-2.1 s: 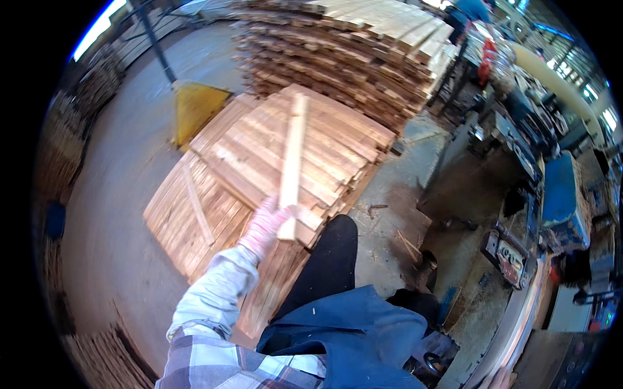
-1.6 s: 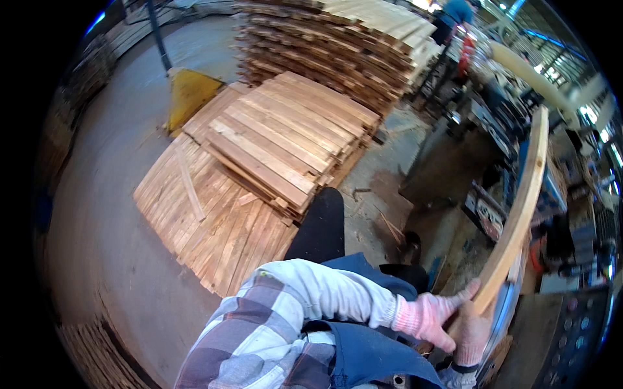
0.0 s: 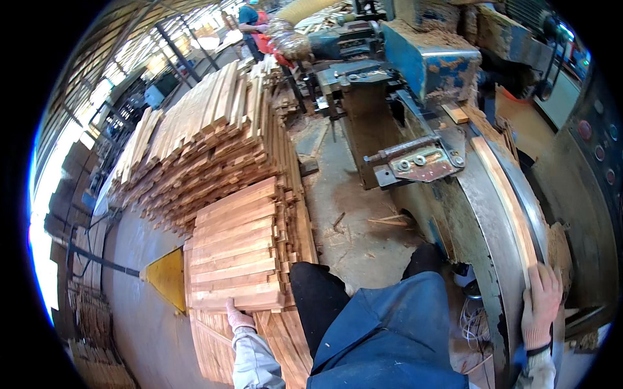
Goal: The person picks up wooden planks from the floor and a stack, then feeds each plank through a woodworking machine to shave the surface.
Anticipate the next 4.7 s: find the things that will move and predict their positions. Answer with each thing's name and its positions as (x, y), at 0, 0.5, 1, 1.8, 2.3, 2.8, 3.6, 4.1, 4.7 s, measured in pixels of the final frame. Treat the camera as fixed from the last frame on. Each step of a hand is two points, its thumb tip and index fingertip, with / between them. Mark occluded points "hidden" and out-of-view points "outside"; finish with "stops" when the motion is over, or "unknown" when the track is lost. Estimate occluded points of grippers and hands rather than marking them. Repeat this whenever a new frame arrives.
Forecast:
wooden plank: (506, 199) (482, 166) (482, 166) hidden hidden hidden hidden hidden hidden
wooden plank: (237, 304) (326, 229) (521, 264) (465, 123) hidden hidden hidden hidden hidden
wooden plank: (237, 295) (322, 228) (534, 260) (518, 207) (494, 162) (479, 133) hidden hidden hidden
wooden plank: hidden hidden hidden (240, 295) (249, 280) (423, 199) (485, 149) (460, 119) hidden
wooden plank: (234, 282) (234, 282) (234, 282) (240, 287) (248, 275) (428, 195) (494, 78) (517, 225) (486, 155)
wooden plank: hidden hidden hidden hidden hidden (232, 281) (232, 281) (227, 280) (303, 225)
left hand: (229, 297)/(233, 298) (352, 238)/(350, 228) (357, 261)/(355, 250) (227, 285)/(235, 287) (247, 278)/(252, 278) (439, 242)/(444, 229) (239, 278)/(241, 280) (229, 275)/(237, 275) (328, 239)/(332, 236)
right hand: (532, 291)/(537, 265) (467, 249)/(469, 206) (530, 341)/(551, 317) (531, 308)/(546, 282) (523, 224)/(522, 202) (485, 305)/(502, 269) (517, 190)/(533, 167) (531, 323)/(542, 304) (459, 238)/(463, 209)

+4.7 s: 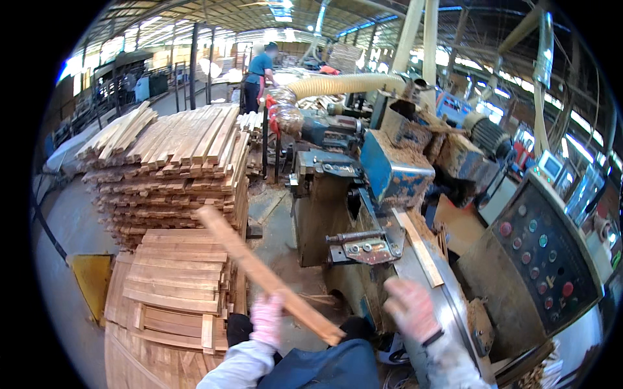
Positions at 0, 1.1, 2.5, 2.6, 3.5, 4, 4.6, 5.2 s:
wooden plank: (269, 280) (410, 239) hidden hidden hidden hidden hidden hidden
wooden plank: (273, 275) (423, 207) (410, 224) (410, 224) hidden hidden hidden hidden
wooden plank: hidden hidden (428, 314) (436, 323) (413, 234) hidden hidden hidden
wooden plank: (170, 302) (161, 302) (442, 308) (449, 317) (444, 252) (420, 253) (411, 230) hidden
wooden plank: hidden hidden hidden hidden hidden (173, 310) (385, 275) (426, 258)
wooden plank: hidden hidden (191, 295) (191, 295) (173, 291) (181, 299) (403, 269) (458, 223)
left hand: (281, 295)/(281, 294) (166, 301)/(172, 310) (363, 303)/(358, 292) (351, 302)/(347, 292) (168, 288)/(172, 294) (184, 301)/(187, 301) (395, 324)/(396, 310) (224, 308)/(224, 307)
right hand: (392, 307)/(397, 285) (426, 285)/(445, 262) (451, 385)/(470, 359) (453, 388)/(473, 364) (445, 336)/(462, 315) (448, 319)/(450, 304) (422, 364)/(442, 331) (462, 302)/(476, 284)

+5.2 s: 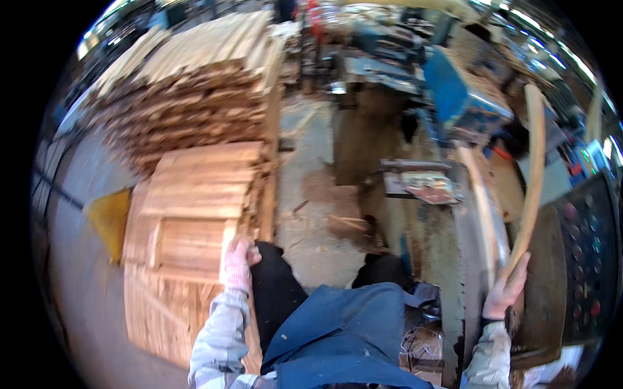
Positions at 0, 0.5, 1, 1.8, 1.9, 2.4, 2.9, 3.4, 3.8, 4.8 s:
wooden plank: (483, 206) (461, 149) hidden hidden hidden hidden hidden hidden hidden hidden
wooden plank: (533, 183) (493, 229) (486, 197) hidden hidden hidden hidden hidden hidden hidden
wooden plank: hidden hidden (196, 226) (453, 227) (478, 268) (488, 216) hidden hidden hidden hidden
wooden plank: (190, 211) (184, 216) (200, 221) (470, 231) (489, 270) (551, 194) (487, 229) (481, 191) (472, 182) hidden
wooden plank: hidden hidden hidden hidden hidden hidden (199, 210) (219, 209) (401, 189) (480, 190)
wooden plank: hidden hidden hidden (196, 203) (196, 203) (196, 203) (196, 200) (210, 204) (406, 188) (504, 154)
left hand: (245, 238)/(245, 236) (205, 213)/(200, 209) (209, 224)/(212, 224) (464, 303)/(463, 278) (454, 311)/(454, 284) (260, 235)/(258, 231) (205, 196)/(209, 199) (232, 220)/(233, 218) (439, 275)/(440, 250) (209, 190)/(209, 196)
right hand: (507, 269)/(526, 255) (484, 330)/(503, 311) (486, 263)/(493, 245) (454, 337)/(481, 308) (468, 361)/(494, 334) (516, 270)/(534, 258) (482, 338)/(498, 320) (494, 260)/(501, 239) (440, 302)/(468, 262) (494, 246)/(514, 227)

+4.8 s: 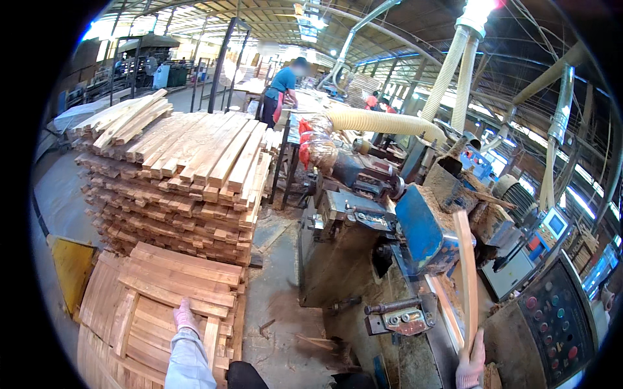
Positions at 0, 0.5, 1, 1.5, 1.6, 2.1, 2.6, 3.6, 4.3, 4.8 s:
wooden plank: (447, 311) (433, 283) hidden hidden hidden hidden hidden hidden hidden hidden
wooden plank: (468, 279) (463, 360) (463, 326) hidden hidden hidden hidden hidden hidden hidden
wooden plank: (172, 300) (172, 313) (315, 328) (467, 383) (463, 369) (441, 294) (437, 280) hidden hidden hidden
wooden plank: (174, 293) (178, 310) (340, 338) (483, 378) (497, 353) (464, 305) (459, 357) (429, 280) hidden hidden
wooden plank: hidden hidden hidden hidden hidden hidden hidden (458, 388) (442, 309) (431, 277)
wooden plank: hidden hidden (179, 293) (179, 293) (179, 293) hidden hidden (470, 384) (463, 268) (463, 363)
wooden plank: hidden hidden hidden hidden hidden hidden hidden (191, 272) (185, 272) (241, 306)
left hand: (179, 296)/(176, 301) (183, 315)/(184, 315) (363, 371)/(350, 357) (371, 386)/(362, 373) (341, 380)/(333, 370) (266, 336)/(272, 338) (273, 290)/(271, 290) (268, 303)/(253, 287) (215, 274)/(200, 265) (212, 305)/(201, 289)
right hand: (463, 351)/(480, 332) outside (419, 388)/(433, 356) outside outside (455, 371)/(474, 351) outside outside (471, 339)/(484, 322) outside

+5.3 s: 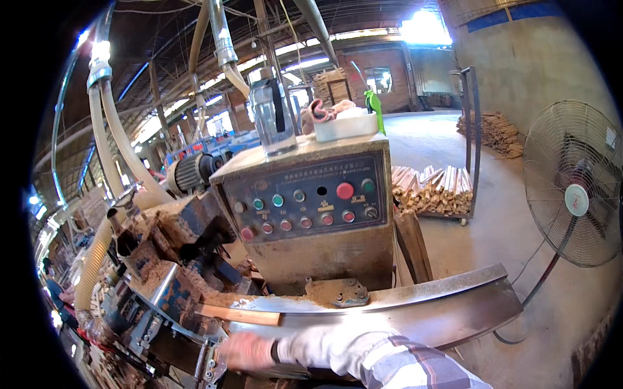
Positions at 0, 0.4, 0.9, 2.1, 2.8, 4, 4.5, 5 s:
wooden plank: hidden (237, 375) (273, 323) hidden hidden hidden hidden hidden
wooden plank: outside (237, 369) (253, 290) (234, 313) (196, 321) hidden hidden hidden
wooden plank: hidden hidden hidden outside (295, 339) (200, 315) hidden hidden
wooden plank: hidden hidden hidden outside (305, 327) (284, 330) (217, 323) hidden
wooden plank: hidden hidden hidden hidden hidden hidden outside (289, 350)
wooden plank: hidden hidden hidden hidden hidden hidden outside (323, 324)
right hand: (237, 358)/(223, 345) (331, 374)/(305, 354) (339, 325)/(326, 297) (278, 315)/(259, 310) (394, 336)/(377, 314) (369, 336)/(354, 327) (248, 370)/(232, 355) (392, 350)/(377, 322)

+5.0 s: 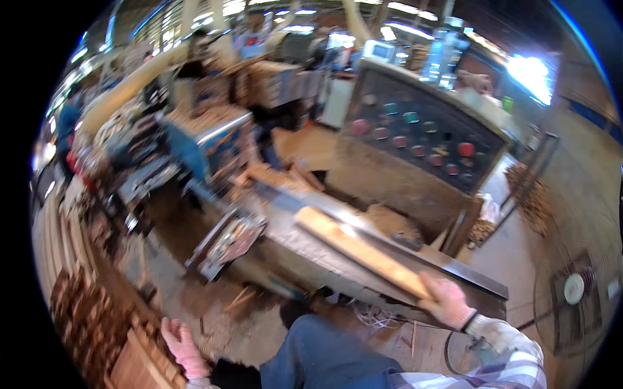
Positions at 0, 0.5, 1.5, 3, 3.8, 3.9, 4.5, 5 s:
wooden plank: (358, 257) (262, 208) hidden hidden hidden hidden hidden hidden
wooden plank: (364, 251) (268, 141) (262, 209) hidden hidden hidden hidden hidden
wooden plank: hidden hidden outside (341, 220) (359, 250) (356, 250) (259, 198) (245, 174)
wooden plank: hidden hidden outside (345, 214) (365, 244) (362, 243) (261, 166) (337, 217)
wooden plank: (152, 383) (152, 383) (152, 383) (353, 262) (359, 258) (358, 256) hidden hidden
wooden plank: hidden hidden hidden outside outside outside (154, 380) hidden
right hand: (416, 305)/(418, 272) (334, 212)/(342, 181) (327, 229)/(321, 211) (392, 280)/(388, 248) (435, 295)/(428, 267) (435, 295)/(428, 267) (327, 230)/(326, 203) (386, 271)/(375, 260)

